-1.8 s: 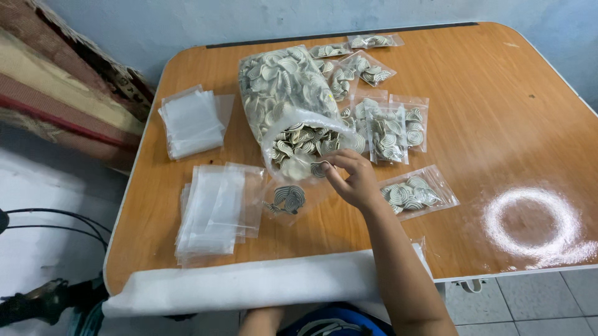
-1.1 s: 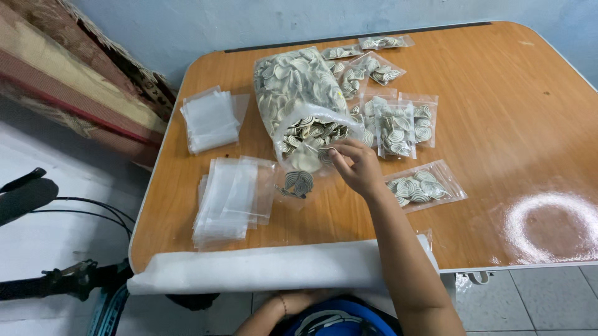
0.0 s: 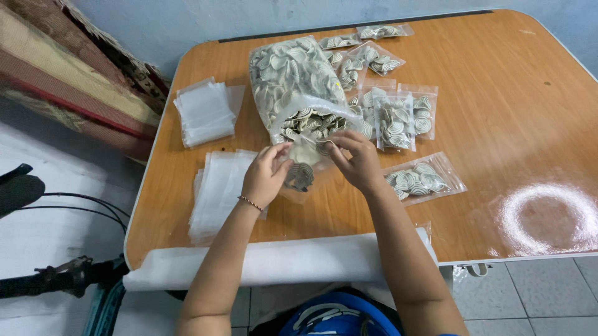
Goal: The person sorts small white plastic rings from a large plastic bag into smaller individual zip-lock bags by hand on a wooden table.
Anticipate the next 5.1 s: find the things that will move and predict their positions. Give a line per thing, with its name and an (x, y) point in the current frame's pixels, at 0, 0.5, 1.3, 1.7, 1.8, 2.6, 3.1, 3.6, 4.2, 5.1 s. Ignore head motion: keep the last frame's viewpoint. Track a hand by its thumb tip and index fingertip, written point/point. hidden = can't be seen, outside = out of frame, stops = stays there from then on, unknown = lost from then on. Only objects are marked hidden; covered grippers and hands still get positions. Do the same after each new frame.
small clear zip-lock bag of spiral chips: (305, 164) (312, 159) (315, 171) (316, 174) (315, 171) (316, 163) (278, 135) (270, 134) (275, 134) (287, 140)
left hand: (292, 161)/(290, 146) (301, 145)/(305, 143) (299, 152)/(306, 147) (300, 152)/(309, 148) (293, 149)/(301, 145) (318, 162)/(312, 140) (289, 150)/(279, 140) (283, 145)/(269, 132) (283, 142)/(273, 132) (298, 153)/(286, 142)
right hand: (328, 144)/(325, 142) (339, 137)/(335, 125) (321, 147)/(328, 145) (322, 145)/(323, 137) (328, 138)/(331, 123) (335, 131)/(331, 134) (357, 123)/(351, 120) (333, 149)/(327, 137) (316, 161)/(322, 146) (334, 136)/(344, 117)

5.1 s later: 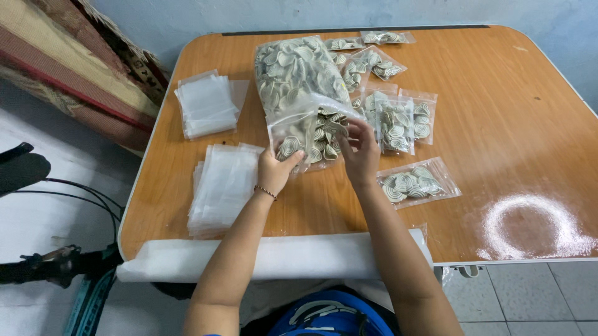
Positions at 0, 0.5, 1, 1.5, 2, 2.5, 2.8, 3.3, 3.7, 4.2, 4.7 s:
small clear zip-lock bag of spiral chips: (292, 138) (311, 145) (318, 153) (318, 153) (319, 153) (317, 155) (317, 154) (315, 155) (314, 156) (310, 173) (308, 179)
round spiral-striped chip: (338, 129) (362, 134) (363, 131) (354, 139) (352, 138) (351, 138) (345, 139) (335, 145) (331, 148) (329, 159) (321, 172)
left hand: (303, 151)/(291, 139) (315, 162)/(306, 147) (316, 169)/(311, 151) (317, 168)/(311, 151) (319, 169)/(312, 152) (322, 167)/(312, 152) (322, 168)/(313, 151) (319, 168)/(311, 151) (318, 169)/(311, 153) (317, 182)/(314, 170) (319, 187)/(319, 177)
right hand: (339, 136)/(351, 118) (365, 131)/(364, 129) (363, 131)/(364, 125) (354, 136)/(348, 133) (357, 138)/(351, 133) (357, 137)/(351, 132) (348, 137)/(344, 131) (348, 145)/(339, 138) (337, 142)/(334, 141) (338, 144)/(342, 144) (330, 162)/(330, 159)

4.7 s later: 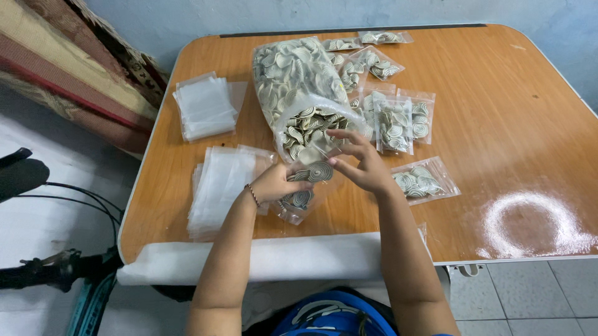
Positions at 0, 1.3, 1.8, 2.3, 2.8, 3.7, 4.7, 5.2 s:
small clear zip-lock bag of spiral chips: (306, 179) (305, 194) (305, 181) (304, 179) (305, 179) (259, 124) (265, 126) (266, 126)
round spiral-striped chip: (320, 172) (324, 190) (322, 170) (320, 172) (320, 175) (264, 123) (269, 124) (272, 125)
left hand: (318, 187)/(317, 177) (314, 198)/(315, 193) (314, 186)/(316, 178) (311, 184)/(313, 173) (315, 185)/(315, 172) (267, 137)/(265, 134) (273, 139)/(268, 133) (276, 138)/(270, 130)
right hand: (329, 162)/(328, 159) (318, 184)/(317, 180) (327, 163)/(321, 159) (325, 165)/(320, 160) (326, 164)/(323, 165) (359, 126)/(355, 123) (331, 140)/(330, 134) (332, 142)/(329, 139)

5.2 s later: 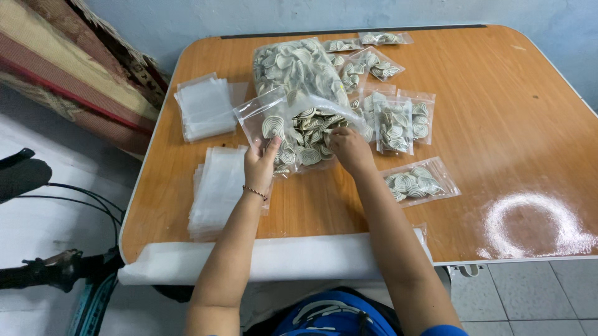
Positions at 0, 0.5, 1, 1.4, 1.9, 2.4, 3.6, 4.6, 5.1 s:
small clear zip-lock bag of spiral chips: (267, 128) (275, 132) (286, 139) (302, 147) (308, 150) (311, 151) (308, 160) (309, 165) (309, 165)
round spiral-striped chip: (273, 127) (278, 129) (288, 135) hidden hidden hidden hidden hidden hidden
round spiral-striped chip: (330, 136) (326, 128) (341, 124) (355, 114) (343, 126) (344, 126) (319, 144) (307, 158) (304, 158)
left hand: (278, 140)/(271, 132) (283, 141)/(277, 133) (294, 147)/(284, 135) (305, 157)/(297, 146) (309, 160)/(302, 149) (309, 161)/(302, 151) (316, 164)/(310, 156) stops
right hand: (333, 144)/(330, 141) (333, 136)/(331, 120) (347, 124)/(343, 120) (352, 117)/(366, 106) (348, 124)/(346, 122) (345, 126)/(344, 121) (325, 138)/(321, 137) (319, 147)/(317, 146) (330, 140)/(317, 141)

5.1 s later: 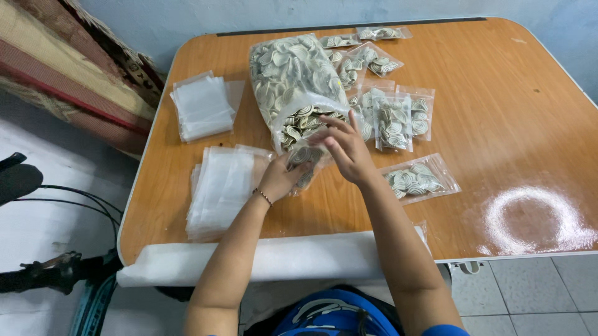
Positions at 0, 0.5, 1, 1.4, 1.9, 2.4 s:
small clear zip-lock bag of spiral chips: (306, 162) (257, 126) (253, 125) stops
round spiral-striped chip: (301, 156) (250, 134) stops
left hand: (310, 164)/(308, 156) (266, 135)/(256, 127) stops
right hand: (327, 137)/(313, 138) (356, 112)/(351, 110) (326, 140)/(322, 133) (316, 149)/(309, 134) (314, 151)/(314, 139) (331, 134)/(330, 123)

